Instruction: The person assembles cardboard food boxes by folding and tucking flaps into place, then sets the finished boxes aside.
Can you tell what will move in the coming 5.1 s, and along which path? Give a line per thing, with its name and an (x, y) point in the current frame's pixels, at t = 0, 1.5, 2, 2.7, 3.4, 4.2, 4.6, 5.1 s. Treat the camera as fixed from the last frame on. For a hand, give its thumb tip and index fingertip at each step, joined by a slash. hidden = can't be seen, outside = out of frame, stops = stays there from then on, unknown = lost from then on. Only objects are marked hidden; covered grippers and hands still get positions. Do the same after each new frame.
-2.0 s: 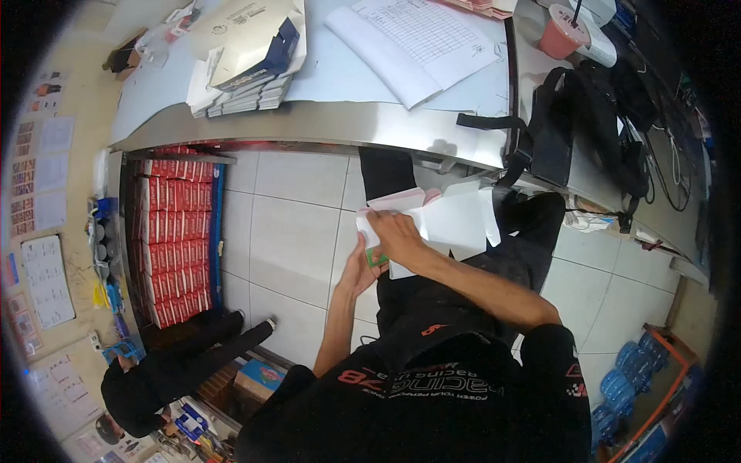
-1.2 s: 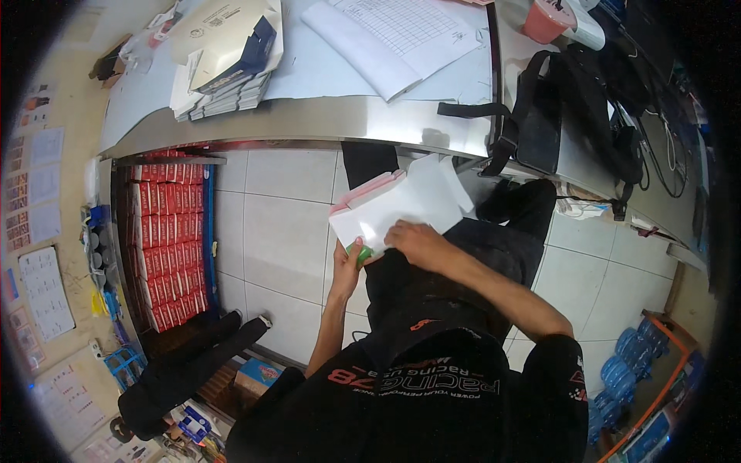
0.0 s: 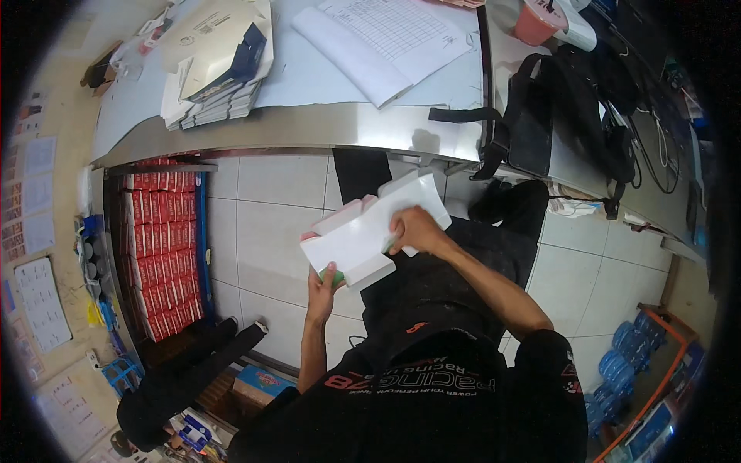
small bunch of flat white box blanks: (373, 231) (344, 221) (334, 235) (340, 48) outside outside outside outside
white paper log book with printed table: (382, 41) (382, 41) (382, 41) (382, 41) (386, 32) (322, 20) stops
left hand: (333, 263)/(327, 249) (283, 250)/(286, 242) (286, 257)/(283, 245) (265, 117)/(253, 100) (356, 24)/(313, 20) outside outside/(458, 10) outside
right hand: (393, 251)/(399, 235) (423, 247)/(418, 223) (398, 223)/(402, 190) (458, 203)/(445, 190) (452, 227)/(450, 219) (380, 171)/(376, 159) (429, 179)/(431, 179) (527, 87)/(498, 68)

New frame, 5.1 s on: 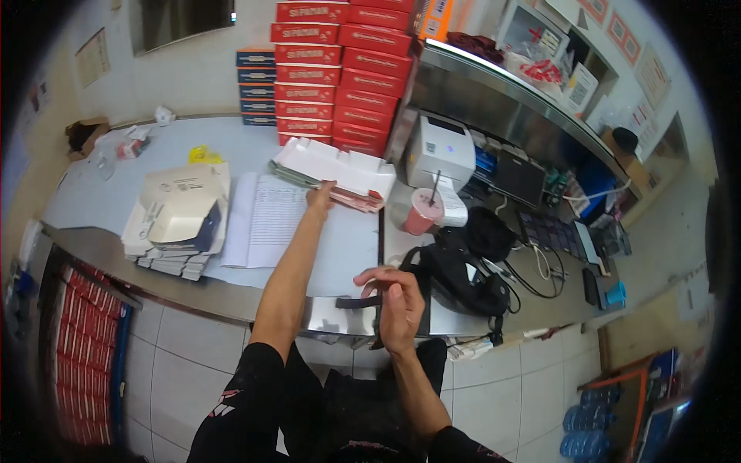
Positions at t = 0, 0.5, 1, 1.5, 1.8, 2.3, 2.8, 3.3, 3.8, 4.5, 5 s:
small bunch of flat white box blanks: (336, 166) (333, 164) (306, 211) (300, 264) (329, 264) (323, 264) (318, 264) (313, 264) (325, 279) (325, 325) (286, 290)
larger stack of flat box blanks: (330, 185) (325, 179) (303, 224) (307, 243) stops
left hand: (335, 180)/(325, 185) (322, 170)/(309, 179) (276, 204)/(266, 201) (290, 346)/(307, 305) (295, 340)/(317, 304) (281, 340)/(299, 309) (291, 330)/(310, 308) (282, 307)/(290, 301) (292, 287)/(289, 285) (342, 284)/(351, 269) (330, 319)/(309, 274)
right hand: (389, 288)/(372, 279) (426, 326)/(439, 283) (455, 319)/(474, 296) (356, 385)/(367, 388) (296, 452)/(331, 443) (250, 444)/(278, 437) (253, 427)/(277, 421) (278, 426)/(287, 413) (324, 323)/(334, 292) (379, 300)/(376, 294) (356, 315)/(357, 313)

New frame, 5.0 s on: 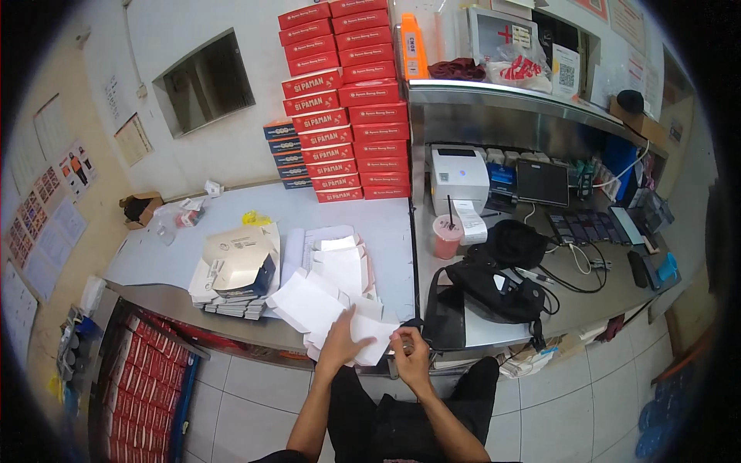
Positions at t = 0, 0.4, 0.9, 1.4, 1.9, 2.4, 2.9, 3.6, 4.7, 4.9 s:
orange, green and yellow cardboard food box: hidden hidden (339, 310) (335, 304) (331, 300) (341, 366) (401, 383) (417, 390) (443, 439) (444, 435)
left hand: (374, 342)/(354, 306) (364, 350)/(363, 341) (363, 352)/(357, 350) (358, 350)/(358, 345) (337, 337)/(336, 333) (342, 358)/(358, 349) (403, 403)/(411, 396) (410, 419)/(404, 417) (439, 391)/(436, 393) (437, 382)/(432, 385)
right hand: (395, 335)/(397, 334) (384, 344)/(389, 335) (367, 345)/(371, 352) (372, 342)/(370, 348) (390, 336)/(392, 325) (415, 351)/(418, 338) (448, 385)/(447, 381) (420, 412)/(424, 409) (442, 400)/(445, 397) (441, 394)/(443, 391)

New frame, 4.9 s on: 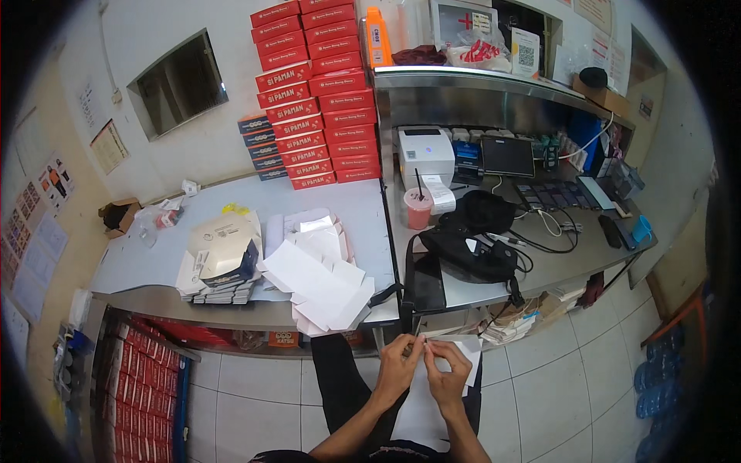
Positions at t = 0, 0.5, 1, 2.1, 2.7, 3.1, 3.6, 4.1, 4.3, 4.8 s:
orange, green and yellow cardboard food box: (438, 390) (435, 359) (432, 344) (432, 341) (423, 329) (422, 339) (424, 338) (451, 350) (446, 367) (427, 374)
left hand: (423, 338)/(419, 343) (424, 343)/(419, 347) (411, 337)/(409, 336) (436, 340)/(420, 334) (425, 337)/(423, 327) (430, 352)/(433, 345) (429, 346)/(432, 339) (433, 348)/(423, 324) (422, 364)/(422, 346) (430, 368)/(439, 347)
right hand: (428, 350)/(430, 346) (429, 348)/(431, 344) (412, 351)/(414, 341) (457, 354)/(457, 346) (448, 348)/(447, 342) (445, 347)/(444, 345) (441, 352)/(439, 345) (473, 354)/(490, 349) (493, 342)/(506, 338) (461, 359)/(460, 356)

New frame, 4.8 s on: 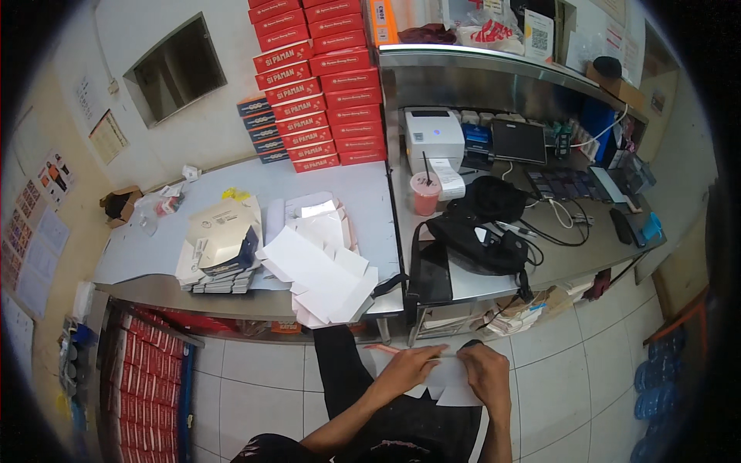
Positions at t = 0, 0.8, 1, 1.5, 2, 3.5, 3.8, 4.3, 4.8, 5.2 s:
orange, green and yellow cardboard food box: (431, 373) (466, 356) (471, 353) (486, 367) (467, 372) (476, 354) (470, 352) (451, 357) (398, 359) (393, 365)
left hand: (434, 366)/(445, 345) (420, 368)/(444, 358) (427, 368)/(441, 359) (433, 354)/(433, 348) (423, 350)/(421, 348) (436, 361)/(435, 364) (433, 356)/(432, 356) (423, 355)/(419, 340) (438, 365)/(435, 354) (424, 366)/(423, 352)
right hand: (467, 359)/(465, 356) (462, 358)/(457, 371) (463, 349)/(466, 348) (455, 375)/(455, 370) (442, 373)/(443, 363) (445, 360)/(456, 353) (436, 363)/(443, 353) (454, 365)/(467, 352) (440, 364)/(445, 361) (443, 351)/(444, 351)

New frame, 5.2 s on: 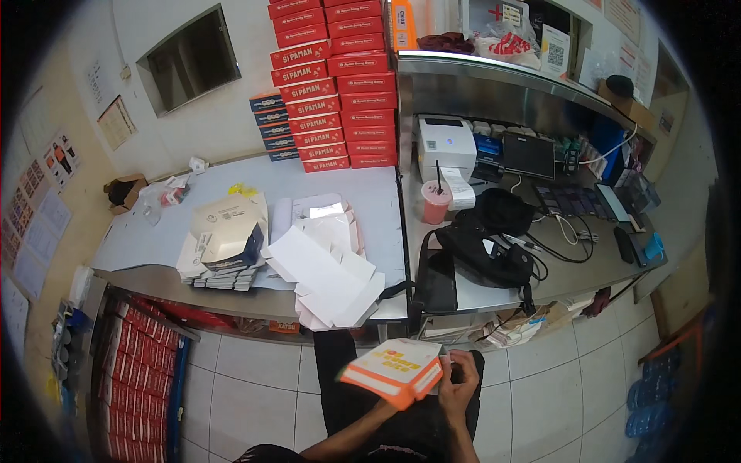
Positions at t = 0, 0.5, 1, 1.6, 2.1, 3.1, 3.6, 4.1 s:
orange, green and yellow cardboard food box: (394, 370) (387, 362) (422, 369) (416, 391) (430, 362) (415, 378) (408, 356) (408, 367)
left hand: (425, 372)/(424, 359) (422, 372)/(422, 355) (396, 361)/(384, 347) (409, 367)/(413, 356) (416, 371)/(414, 364) (397, 348)/(390, 341) (407, 351)/(407, 352) (407, 357)/(406, 356)
right hand: (445, 358)/(446, 359) (431, 368)/(432, 363) (452, 372)/(465, 363) (432, 361)/(438, 359) (426, 365)/(429, 361) (441, 355)/(459, 341) (425, 370)/(423, 363) (427, 364)/(429, 361)

